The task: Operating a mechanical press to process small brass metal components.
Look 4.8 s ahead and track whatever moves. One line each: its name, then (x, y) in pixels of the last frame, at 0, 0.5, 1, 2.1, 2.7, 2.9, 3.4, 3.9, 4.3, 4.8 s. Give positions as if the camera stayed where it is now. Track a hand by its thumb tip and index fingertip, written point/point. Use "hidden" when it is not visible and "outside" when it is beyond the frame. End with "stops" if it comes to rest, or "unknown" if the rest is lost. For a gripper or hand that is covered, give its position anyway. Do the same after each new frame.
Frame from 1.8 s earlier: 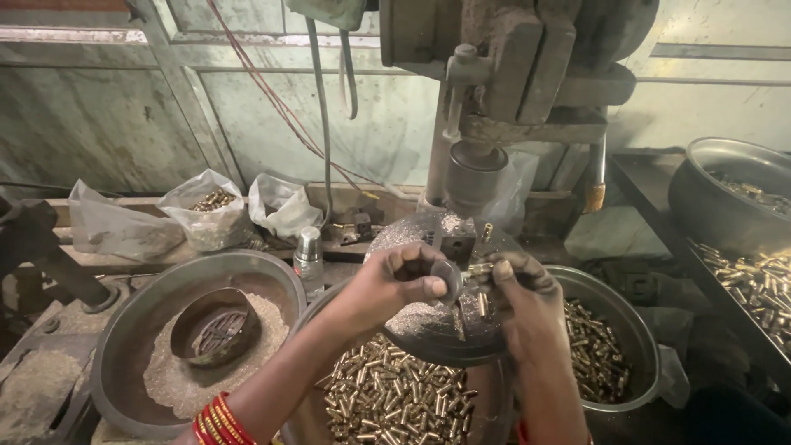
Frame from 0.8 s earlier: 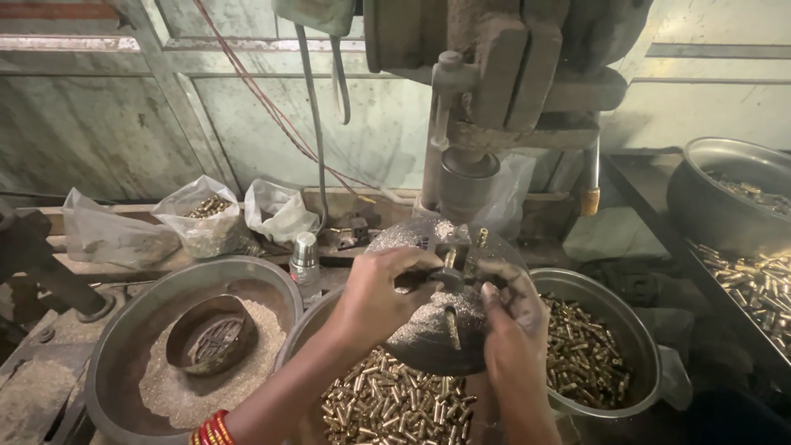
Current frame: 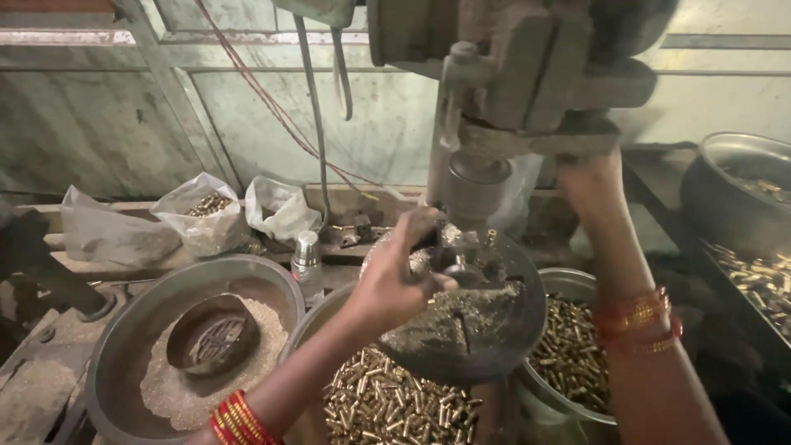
round steel holder jig: (462, 278) (456, 282) (462, 275) (447, 284) (444, 298) (440, 283) (461, 274) (455, 274) (462, 289) (455, 258)
press lever with orange tip: (622, 130) (614, 152) (605, 180) (605, 180) (605, 180) (605, 180) (605, 180) (612, 140) (604, 157) (593, 180)
small brass pin: hidden hidden hidden (473, 282) (468, 291) (447, 261) (450, 260) (453, 258) hidden hidden
left hand: (450, 281)/(430, 207) (432, 281)/(408, 236) (453, 286)/(471, 255) (441, 292)/(448, 278) (443, 311)/(446, 297) (429, 289)/(434, 274) (431, 293)/(460, 261) (444, 284)/(428, 207) (447, 301)/(436, 219) (445, 268)/(456, 241)
right hand: (557, 142)/(566, 118) (543, 129)/(545, 121) (529, 330)/(531, 323) (482, 286)/(490, 262) (480, 279)/(473, 278) (485, 279)/(486, 261) (496, 288)/(488, 273) (554, 167)/(580, 133) (556, 133)/(561, 108) (537, 234)/(543, 232)

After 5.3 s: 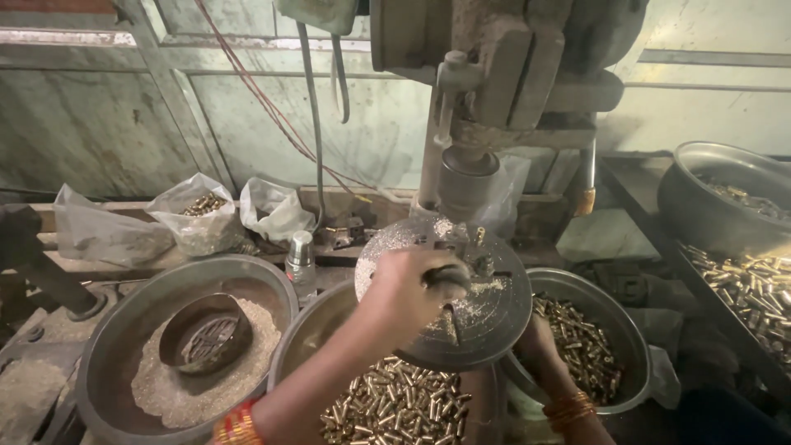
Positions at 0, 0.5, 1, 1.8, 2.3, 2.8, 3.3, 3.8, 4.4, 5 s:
round steel holder jig: (447, 278) (416, 282) (428, 284) (434, 281) (449, 278) (446, 272) (443, 273) (447, 268) (416, 286) (430, 284)
press lever with orange tip: (587, 183) (587, 183) (587, 183) (587, 183) (587, 183) (598, 138) (585, 157) (572, 179) stops
small brass pin: hidden (553, 271) (480, 274) (443, 260) (448, 260) (445, 257) hidden hidden hidden hidden
left hand: (458, 287)/(468, 277) (419, 294)/(424, 273) (428, 294)/(435, 279) (425, 286)/(431, 271) (444, 288)/(443, 264) (437, 281)/(421, 210) (440, 274)/(412, 220) (447, 278)/(455, 257) (416, 295)/(420, 272) (429, 293)/(433, 280)
right hand: (513, 320)/(508, 315) (554, 275)/(554, 255) (489, 274)/(487, 259) (480, 277)/(483, 261) (487, 288)/(483, 273) (536, 152)/(539, 136) (527, 140)/(526, 125) (503, 305)/(501, 301) (527, 292)/(532, 284) (462, 278)/(460, 267)

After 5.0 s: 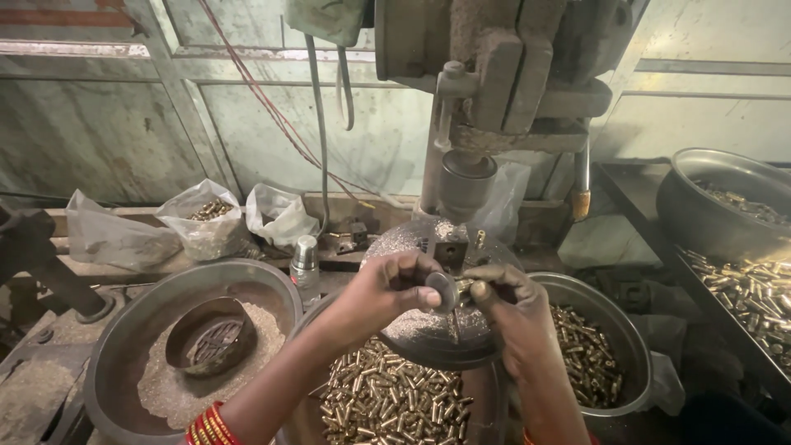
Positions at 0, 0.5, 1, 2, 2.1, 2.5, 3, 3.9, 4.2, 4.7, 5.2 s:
round steel holder jig: (440, 292) (444, 293) (452, 277) (458, 284) (457, 280) (453, 270) (433, 291) (436, 285) (447, 279) stops
press lever with orange tip: (582, 188) (582, 188) (582, 188) (582, 188) (582, 188) (582, 188) (582, 188) (582, 188) (582, 188) (589, 147) hidden
left hand: (440, 301)/(443, 288) (441, 302)/(440, 287) (444, 287)/(449, 264) (428, 286)/(432, 226) (436, 279)/(418, 229) (455, 279)/(459, 258) (439, 308)/(445, 291) (429, 293)/(435, 276) (434, 293)/(446, 266) (443, 278)/(421, 211) (447, 281)/(427, 224)
right hand: (471, 286)/(469, 275) (474, 283)/(471, 273) (487, 286)/(483, 270) (527, 129)/(526, 118) (534, 136)/(532, 129) (515, 307)/(514, 306) (524, 318)/(524, 312) (465, 291)/(462, 273) (479, 288)/(474, 273) (532, 169)/(541, 152) (542, 129)/(534, 114)

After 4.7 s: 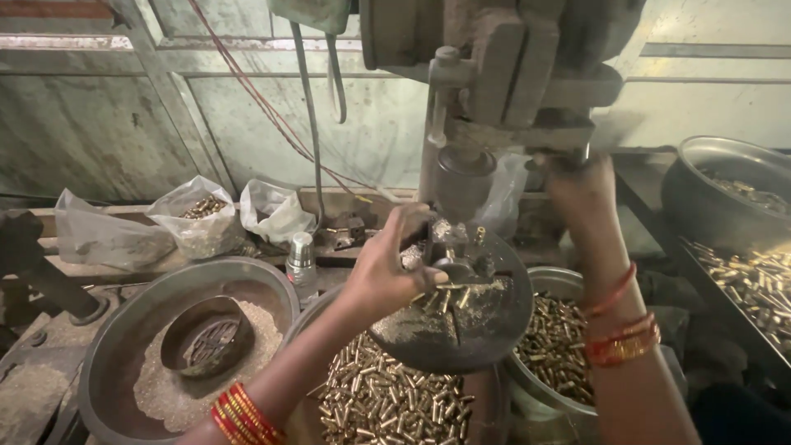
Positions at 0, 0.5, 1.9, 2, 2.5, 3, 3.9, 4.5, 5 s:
round steel holder jig: (452, 271) (456, 277) (432, 283) (439, 285) (439, 280) (454, 272) (456, 279) (446, 272) (418, 284)
press lever with orange tip: (601, 136) hidden (589, 182) (589, 182) (589, 182) (589, 182) (611, 136) (581, 185) (581, 185)
small brass pin: hidden hidden (503, 277) (477, 280) (448, 259) (452, 257) hidden hidden hidden
left hand: (448, 277)/(423, 206) (452, 281)/(430, 220) (431, 294)/(440, 271) (435, 293)/(444, 273) (437, 288)/(434, 269) (443, 273)/(419, 216) (441, 276)/(406, 225) (451, 285)/(458, 262) (417, 295)/(424, 266)
right hand: (539, 160)/(549, 142) (549, 118)/(541, 101) (515, 281)/(513, 266) (493, 284)/(489, 270) (478, 279)/(480, 255) (530, 262)/(550, 241) (537, 140)/(539, 134) (508, 316)/(506, 309) (532, 275)/(531, 262)

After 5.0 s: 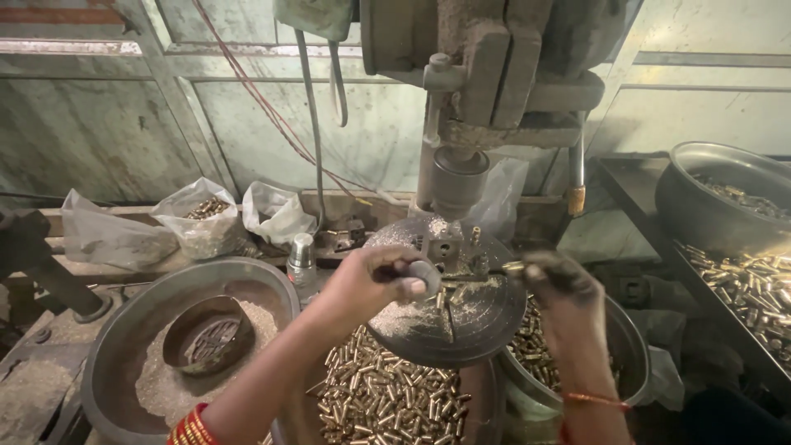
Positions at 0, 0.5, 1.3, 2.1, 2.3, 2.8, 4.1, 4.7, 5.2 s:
round steel holder jig: (423, 278) (439, 290) (449, 270) (453, 277) (457, 270) (447, 268) (419, 280) (429, 280) (437, 275)
small brass pin: (513, 266) (461, 282) (445, 255) hidden hidden hidden hidden hidden hidden
small brass pin: hidden hidden hidden hidden hidden hidden (447, 281) (450, 276) (441, 262)
left hand: (422, 288)/(428, 261) (438, 300)/(440, 285) (432, 278)/(423, 252) (451, 283)/(426, 218) (434, 269)/(415, 223) (446, 276)/(458, 253) (416, 284)/(426, 276) (426, 279)/(434, 276) (429, 285)/(433, 264)
right hand: (532, 271)/(531, 259) (473, 282)/(474, 272) (481, 283)/(476, 273) (533, 127)/(536, 111) (533, 125)/(535, 123) (516, 332)/(514, 326) (456, 290)/(459, 266) (465, 291)/(461, 257) (475, 294)/(467, 272)

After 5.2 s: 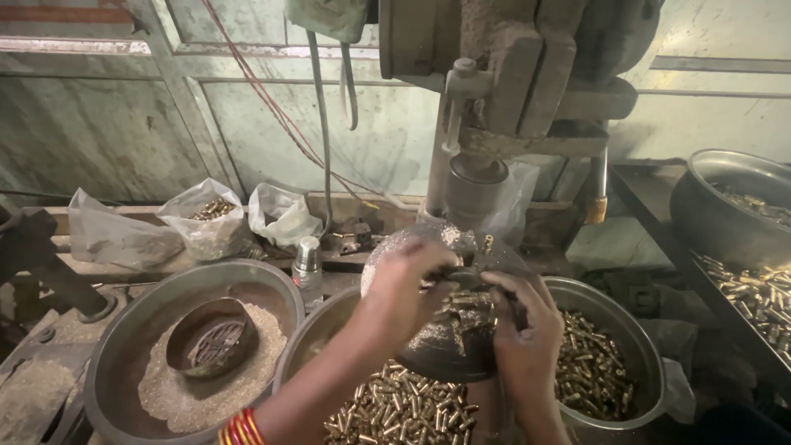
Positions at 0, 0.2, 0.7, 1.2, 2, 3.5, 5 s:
round steel holder jig: (459, 277) (459, 273) (465, 287) (458, 268) (430, 297) (445, 285) (459, 278)
left hand: (450, 286)/(454, 266) (456, 279)/(429, 207) (450, 290)/(437, 219) (438, 276)/(456, 245) (434, 308)/(440, 287) (439, 289)/(445, 267) (447, 289)/(463, 261)
right hand: (496, 296)/(489, 274) (539, 258)/(572, 233) (550, 134)/(556, 110) (545, 233)/(545, 226) (516, 334)/(509, 323) (491, 291)/(486, 275) (563, 297)/(560, 271)

